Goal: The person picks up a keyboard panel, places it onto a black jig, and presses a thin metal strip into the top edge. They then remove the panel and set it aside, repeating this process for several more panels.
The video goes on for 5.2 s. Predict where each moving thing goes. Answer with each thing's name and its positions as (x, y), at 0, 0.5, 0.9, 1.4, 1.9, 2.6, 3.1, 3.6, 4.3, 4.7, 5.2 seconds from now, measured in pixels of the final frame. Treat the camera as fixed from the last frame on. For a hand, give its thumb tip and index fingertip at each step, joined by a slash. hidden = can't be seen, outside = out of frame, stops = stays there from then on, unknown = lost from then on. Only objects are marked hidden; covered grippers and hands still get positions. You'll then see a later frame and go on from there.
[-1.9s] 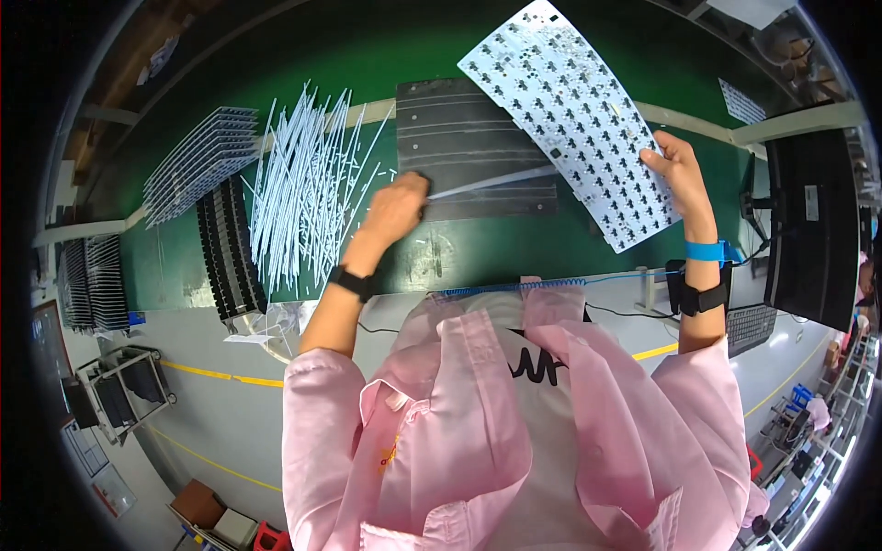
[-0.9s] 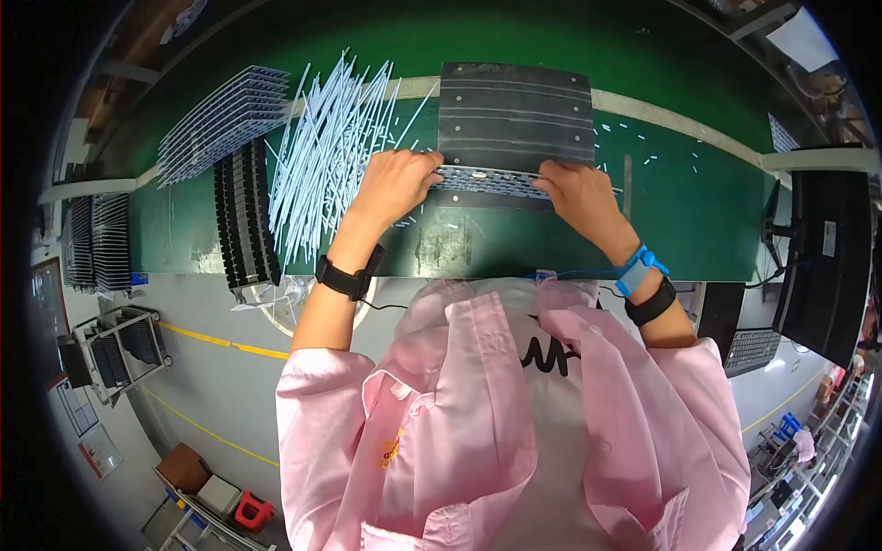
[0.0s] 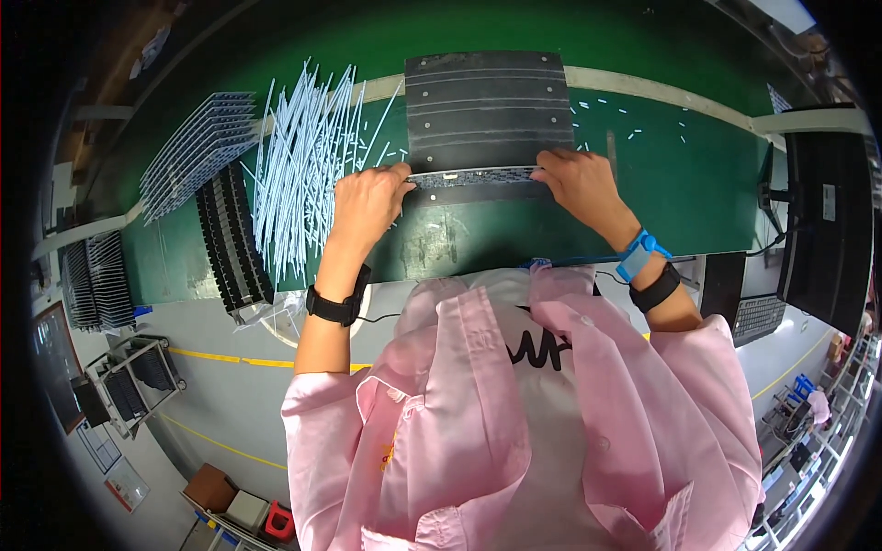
white keyboard panel: (473, 178) (466, 124) (474, 7) (765, 68) stops
white keyboard panel: hidden hidden hidden hidden (300, 98) (494, 166) (491, 157) (513, 120) (474, 158) (475, 159) (476, 170)
left hand: (412, 182)/(402, 176) (419, 104)/(419, 85) outside (190, 210)/(180, 185) (245, 137)/(261, 116) (454, 167)/(448, 158) (440, 156)/(432, 140) (394, 174)/(388, 163) (416, 162)/(407, 144) (415, 164)/(402, 160) (423, 166)/(409, 158)
right hand: (535, 176)/(551, 169) (534, 99)/(542, 81) (591, 127)/(595, 109) (564, 162)/(560, 150) (599, 140)/(601, 116) (543, 168)/(554, 163) (547, 154)/(558, 144) (597, 127)/(612, 111) (534, 155)/(550, 149) (537, 154)/(554, 150) (536, 168)/(552, 161)

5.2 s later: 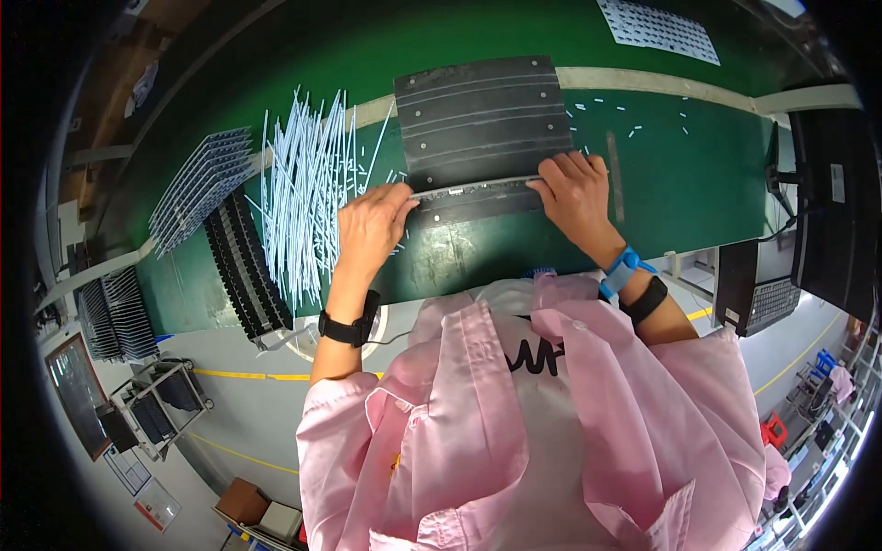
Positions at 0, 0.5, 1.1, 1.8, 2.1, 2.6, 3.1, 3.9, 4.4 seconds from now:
white keyboard panel: (471, 189) (448, 37) (676, 25) stops
white keyboard panel: hidden hidden hidden (205, 197) (304, 144) (490, 156) (487, 172) (558, 193) (476, 155)
left hand: (417, 192)/(402, 185) (397, 50)/(389, 33) (180, 193)/(155, 166) (182, 224)/(179, 220) (248, 180)/(264, 153) (439, 164)/(435, 156) (430, 185)/(423, 176) (337, 257)/(328, 249) (395, 177)/(392, 152)
right hand: (532, 179)/(547, 171) (603, 80)/(611, 60) (573, 167)/(571, 154) (589, 203)/(588, 193) (554, 147)/(559, 116) (544, 153)/(546, 145) (552, 176)/(556, 173) (597, 160)/(604, 154) (510, 138)/(528, 127)

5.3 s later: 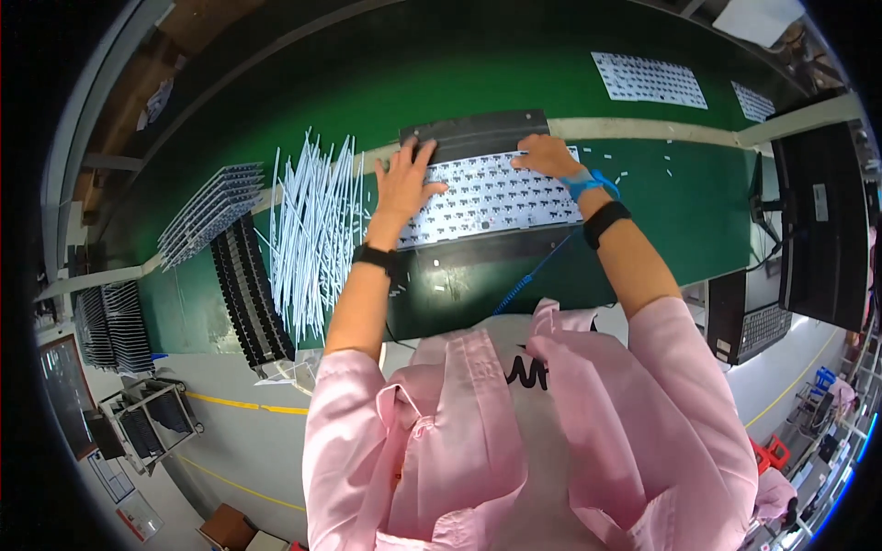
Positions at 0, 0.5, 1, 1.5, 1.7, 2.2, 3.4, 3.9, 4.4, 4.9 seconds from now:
white keyboard panel: (482, 194) (511, 168) (452, 235) (457, 201) (454, 186) (447, 72) (548, 66) stops
white keyboard panel: hidden hidden hidden hidden hidden hidden (469, 243) (486, 245) (474, 201) (542, 148)
left hand: (436, 168)/(426, 154) (354, 260)/(350, 257) (405, 233)/(401, 208) (408, 184)/(403, 173) (416, 175)/(414, 161) (383, 51)/(377, 38) (483, 240)/(484, 226) (448, 252)/(439, 248) (439, 191)/(427, 176) (405, 255)/(402, 248)
right hand: (515, 160)/(525, 152) (595, 164)/(609, 161) (503, 212)/(516, 212) (490, 166)/(501, 156) (502, 165)/(511, 156) (548, 137)/(547, 116) (549, 236)/(560, 228) (551, 237)/(564, 231) (532, 177)/(538, 160) (635, 184)/(654, 177)

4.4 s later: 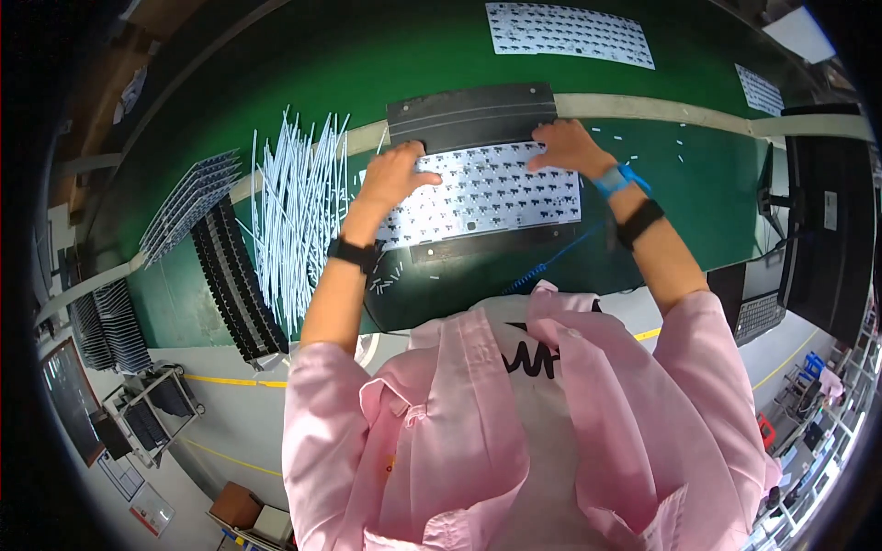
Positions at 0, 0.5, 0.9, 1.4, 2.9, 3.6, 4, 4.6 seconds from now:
white keyboard panel: (474, 191) (554, 132) (454, 248) (440, 294) (449, 109) (623, 57) stops
white keyboard panel: hidden hidden hidden hidden hidden hidden (198, 216) (456, 201)
left hand: (435, 173)/(421, 156) (398, 242)/(394, 234) (309, 285)/(302, 276) (397, 246)/(395, 232) (404, 99)/(409, 78) (176, 234)/(161, 219) (178, 231)/(176, 220) (475, 199)/(476, 185)
right hand: (537, 157)/(544, 138) (652, 179)/(673, 173) (553, 211)/(563, 203) (531, 224)/(538, 217) (568, 97)/(580, 69) (571, 178)/(572, 156) (565, 188)/(563, 173) (541, 189)/(547, 182)

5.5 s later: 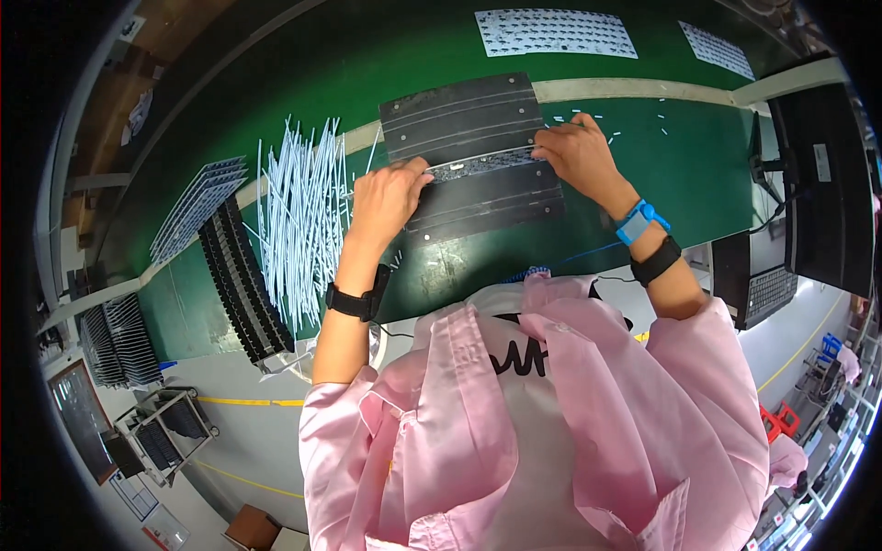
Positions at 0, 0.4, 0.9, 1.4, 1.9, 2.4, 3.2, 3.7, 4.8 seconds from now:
white keyboard panel: (475, 165) (457, 127) (489, 101) (435, 152) (429, 169) (427, 162) (438, 111) (561, 17) (561, 17)
left hand: (431, 181)/(423, 173) (408, 135)/(394, 120) (382, 199)/(382, 183) (300, 316)/(299, 317) (298, 296)/(284, 286) (378, 185)/(373, 175) (388, 129)/(390, 115) (353, 45)/(351, 32) (267, 183)/(280, 156)
right hand: (538, 155)/(545, 150) (517, 111)/(517, 94) (584, 110)/(595, 92) (532, 139)/(543, 133) (523, 147)/(534, 139) (509, 150)/(520, 146) (505, 96)/(505, 78) (560, 134)/(559, 114) (493, 120)/(487, 96)

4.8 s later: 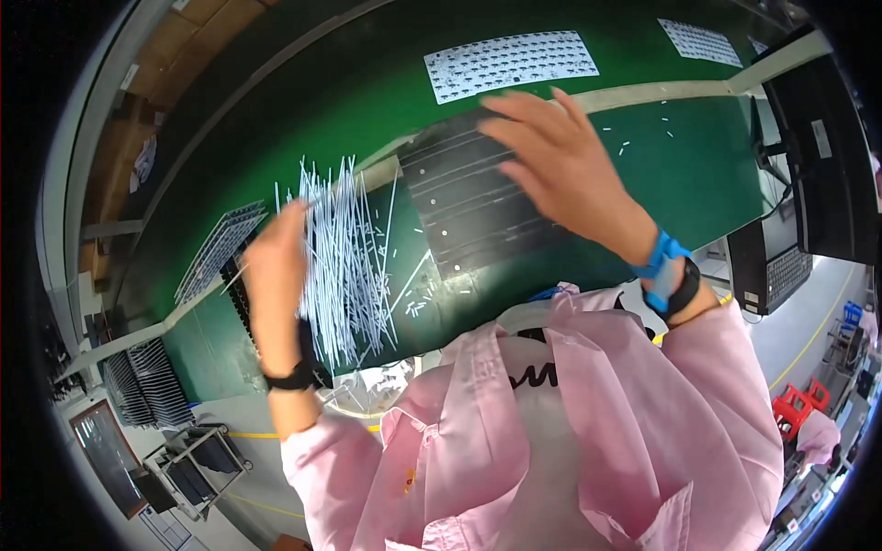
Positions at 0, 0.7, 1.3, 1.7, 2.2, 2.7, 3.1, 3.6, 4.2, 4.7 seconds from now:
white keyboard panel: (314, 201) (490, 186) (472, 157) (523, 108) (460, 192) (458, 196) (445, 195) (451, 183) (454, 173) (459, 186)
thin white strip: hidden hidden (484, 200) (428, 195) hidden hidden hidden hidden hidden hidden
left hand: (291, 236)/(301, 208) (440, 201)/(430, 196) (411, 129)/(396, 118) (384, 251)/(383, 248) (393, 222)/(383, 194) (399, 219)/(389, 213) (395, 219)/(383, 203) (399, 203)/(385, 178) (410, 175)/(396, 158) (409, 210)/(393, 201)
right hand: (513, 155)/(505, 133) (543, 161)/(549, 153) (520, 112)/(523, 101) (622, 111)/(630, 105) (540, 155)/(546, 153) (529, 163)/(539, 163) (511, 163)/(522, 161) (508, 146)/(514, 135) (503, 126)/(505, 117) (525, 155)/(531, 146)

